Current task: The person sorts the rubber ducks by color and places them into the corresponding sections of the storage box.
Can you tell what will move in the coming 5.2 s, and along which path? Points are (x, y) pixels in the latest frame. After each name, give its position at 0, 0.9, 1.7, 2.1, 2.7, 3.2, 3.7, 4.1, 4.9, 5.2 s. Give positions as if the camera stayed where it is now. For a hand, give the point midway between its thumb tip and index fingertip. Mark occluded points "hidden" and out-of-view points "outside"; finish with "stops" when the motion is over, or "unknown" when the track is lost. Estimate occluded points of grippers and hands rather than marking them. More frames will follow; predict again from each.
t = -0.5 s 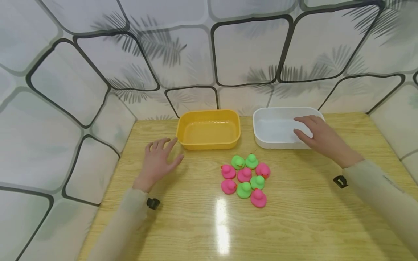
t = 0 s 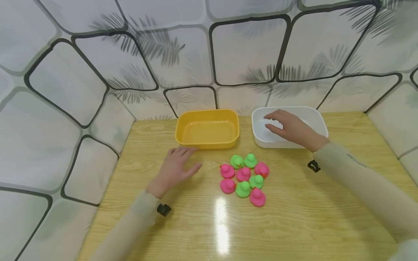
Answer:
pink rubber duck: (262, 170) (262, 170) (262, 170) (262, 170) (265, 170) (263, 166) (247, 158) (222, 142) (196, 130) (191, 130)
left hand: (200, 156) (236, 171) (266, 173) (267, 172) (267, 169) (265, 166) (247, 158) (222, 143) (197, 130) (192, 128)
right hand: (266, 124) (238, 130) stops

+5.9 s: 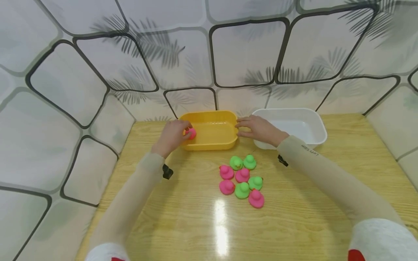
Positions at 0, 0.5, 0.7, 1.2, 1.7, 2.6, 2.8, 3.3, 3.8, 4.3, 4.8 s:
pink rubber duck: (256, 199) (256, 199) (256, 199) (256, 199) (256, 199) (256, 199) (258, 200) (260, 198) (246, 177) (230, 159) (217, 140)
left hand: (192, 131) (202, 144) (209, 150) (233, 172) (256, 191) (260, 196) (258, 197) (261, 194) (246, 175) (230, 157) (216, 138)

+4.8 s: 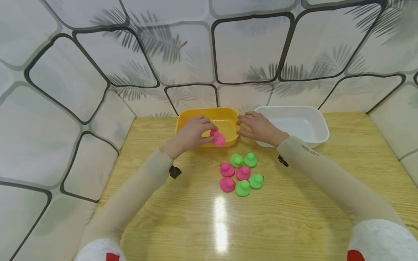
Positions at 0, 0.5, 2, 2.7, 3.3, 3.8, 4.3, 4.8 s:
pink rubber duck: (218, 138) (202, 129) (192, 139) stops
pink rubber duck: (227, 184) (227, 184) (227, 184) (227, 184) (227, 186) (223, 187) (211, 181) (204, 164)
left hand: (217, 136) (202, 127) (219, 162) (230, 184) (230, 186) (225, 187) (213, 179) (206, 162)

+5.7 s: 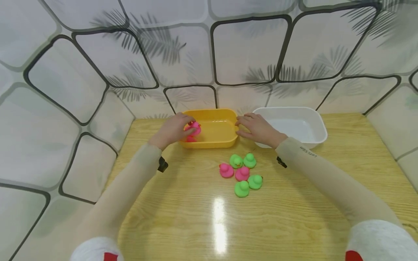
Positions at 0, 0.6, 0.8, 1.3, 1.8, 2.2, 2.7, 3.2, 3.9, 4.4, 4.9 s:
pink rubber duck: (194, 128) (205, 139) stops
pink rubber duck: (226, 170) (226, 170) (226, 170) (226, 170) (226, 170) (226, 170) (226, 170) (227, 170) (225, 171) (219, 161) (213, 146)
left hand: (196, 128) (198, 128) (198, 131) (204, 140) (211, 153) (220, 159) (226, 164) (229, 169) (225, 170) (218, 160) (213, 145)

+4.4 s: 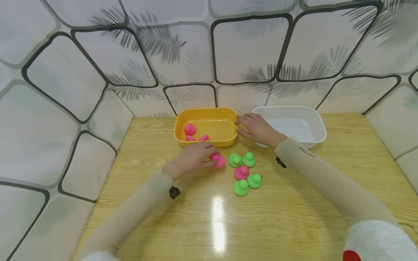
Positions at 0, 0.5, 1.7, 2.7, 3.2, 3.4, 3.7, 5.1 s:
pink rubber duck: (218, 160) (213, 145) (199, 126) (198, 134) stops
left hand: (218, 159) (213, 145) (200, 124) (208, 137) (221, 153) (227, 159) (236, 167) (241, 174)

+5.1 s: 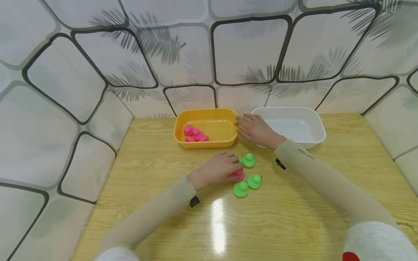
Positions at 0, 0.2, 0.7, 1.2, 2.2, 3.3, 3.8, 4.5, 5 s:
pink rubber duck: (238, 175) (231, 174) (215, 160) (206, 138) (208, 120) stops
left hand: (241, 174) (234, 173) (218, 158) (210, 137) (210, 120) (212, 132) (225, 131) (250, 128) (250, 130)
right hand: (236, 128) (236, 128) (236, 128) (236, 128) (236, 128) (236, 128) (241, 131) (250, 155) (248, 157)

